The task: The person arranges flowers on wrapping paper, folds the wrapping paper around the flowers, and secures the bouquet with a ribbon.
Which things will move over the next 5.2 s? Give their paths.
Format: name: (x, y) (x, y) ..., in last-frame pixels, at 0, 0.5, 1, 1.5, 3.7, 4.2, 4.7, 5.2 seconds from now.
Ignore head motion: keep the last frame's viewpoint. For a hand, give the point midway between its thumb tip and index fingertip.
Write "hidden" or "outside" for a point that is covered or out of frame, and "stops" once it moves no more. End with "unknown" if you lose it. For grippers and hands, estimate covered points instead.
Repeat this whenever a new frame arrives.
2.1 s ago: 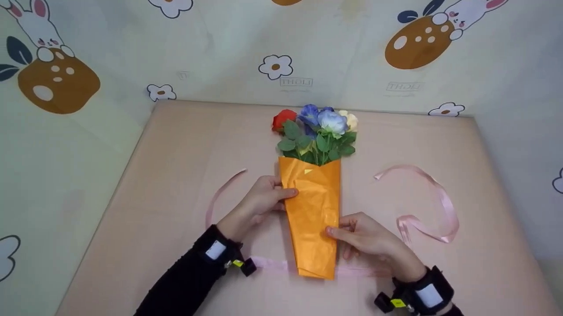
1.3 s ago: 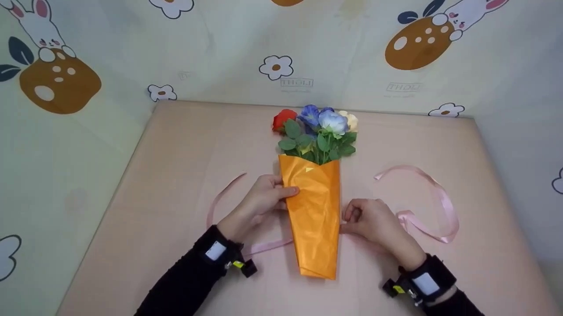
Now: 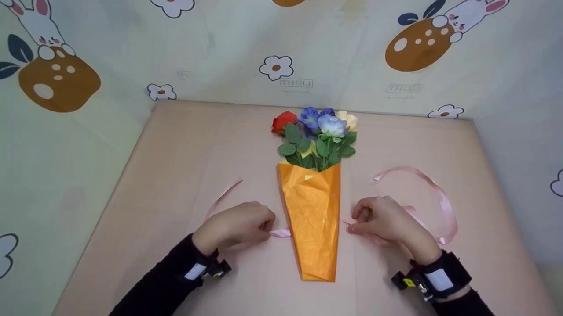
pink satin ribbon: (340, 221) (341, 222) (341, 221) (341, 217) (334, 214) stops
left hand: (262, 238) (258, 214) (255, 216) (237, 207) unknown
right hand: (349, 227) (361, 225) (361, 226) (382, 217) (394, 225) (392, 218) (390, 209) (385, 197)

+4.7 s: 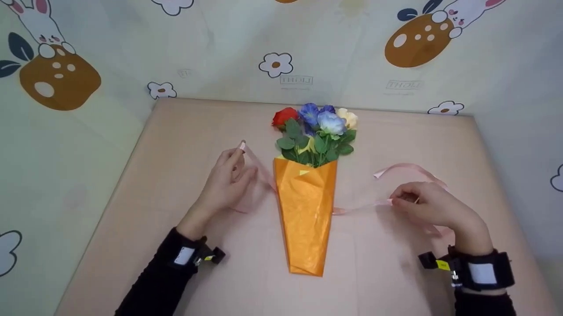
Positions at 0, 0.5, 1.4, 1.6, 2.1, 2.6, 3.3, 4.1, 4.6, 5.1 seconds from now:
pink satin ribbon: (334, 212) (334, 207) (335, 208) (334, 212) (334, 214) (334, 211) (336, 192) (327, 183) stops
left hand: (247, 160) (242, 137) (250, 173) (248, 181) (255, 179) (286, 168) (323, 184) (322, 188) (320, 184) (320, 181)
right hand: (390, 205) (385, 193) (385, 212) (389, 219) (392, 211) (384, 192) (336, 176) (330, 171) (344, 179) (332, 181)

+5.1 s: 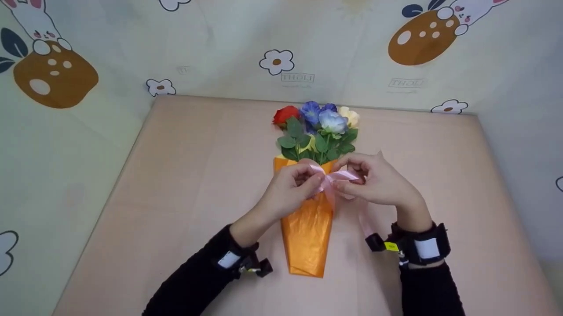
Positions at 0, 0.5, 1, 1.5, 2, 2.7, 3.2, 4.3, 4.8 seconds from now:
pink satin ribbon: (327, 182) (324, 182) (326, 186) (323, 187) (317, 188) (311, 190) (307, 209) (306, 210) (306, 214)
left hand: (321, 181) (312, 174) (323, 195) (316, 205) (295, 193) (266, 187) (220, 203) (261, 224) (266, 221)
right hand: (333, 182) (328, 187) (332, 190) (336, 189) (337, 190) (336, 199) (382, 218) (334, 212) (337, 228)

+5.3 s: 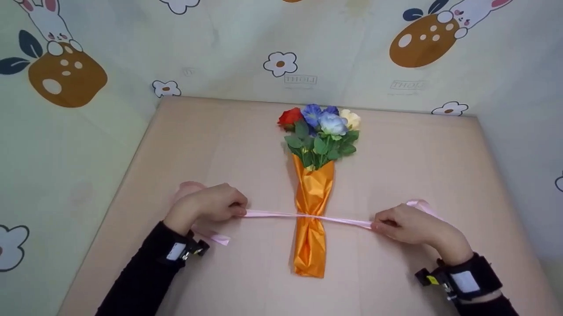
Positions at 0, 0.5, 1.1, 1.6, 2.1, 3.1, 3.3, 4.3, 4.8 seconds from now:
pink satin ribbon: (311, 216) (312, 215) (312, 215) (312, 215) (314, 216) (326, 206) stops
left hand: (238, 216) (233, 214) (262, 208) (282, 215) (281, 218) (278, 198) (271, 193) (267, 158) (274, 145)
right hand: (373, 233) (397, 229) (364, 213) (331, 226) (336, 222) (346, 204) (346, 201) (356, 206) (376, 197)

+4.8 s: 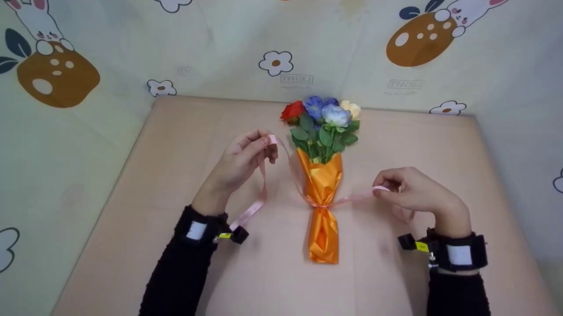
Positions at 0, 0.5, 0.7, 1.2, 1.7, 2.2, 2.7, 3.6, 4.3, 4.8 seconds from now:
pink satin ribbon: (321, 205) (322, 206) (321, 206) (321, 206) (322, 207) (318, 205) (320, 205) (320, 198) (319, 194) (321, 193)
left hand: (268, 146) (280, 147) (285, 154) (299, 160) (300, 162) (294, 156) (312, 168) (324, 186) (295, 164) (284, 126)
right hand: (372, 198) (387, 197) (398, 192) (405, 173) (377, 152) (312, 155) (322, 164) (347, 166) (364, 154) (369, 150)

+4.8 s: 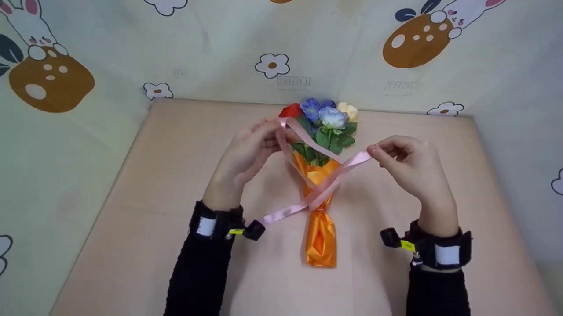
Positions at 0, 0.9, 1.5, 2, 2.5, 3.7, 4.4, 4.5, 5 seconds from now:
pink satin ribbon: (318, 197) (318, 199) (324, 220) (318, 207) (318, 208) (318, 205) (315, 209) (315, 210) (322, 209)
left hand: (280, 129) (294, 199) (343, 196) (332, 174) (330, 178) (318, 175) (326, 173) (330, 177) (339, 194)
right hand: (366, 153) (359, 152) (354, 153) (344, 164) (342, 166) (385, 189) (369, 173) (363, 164) (347, 182)

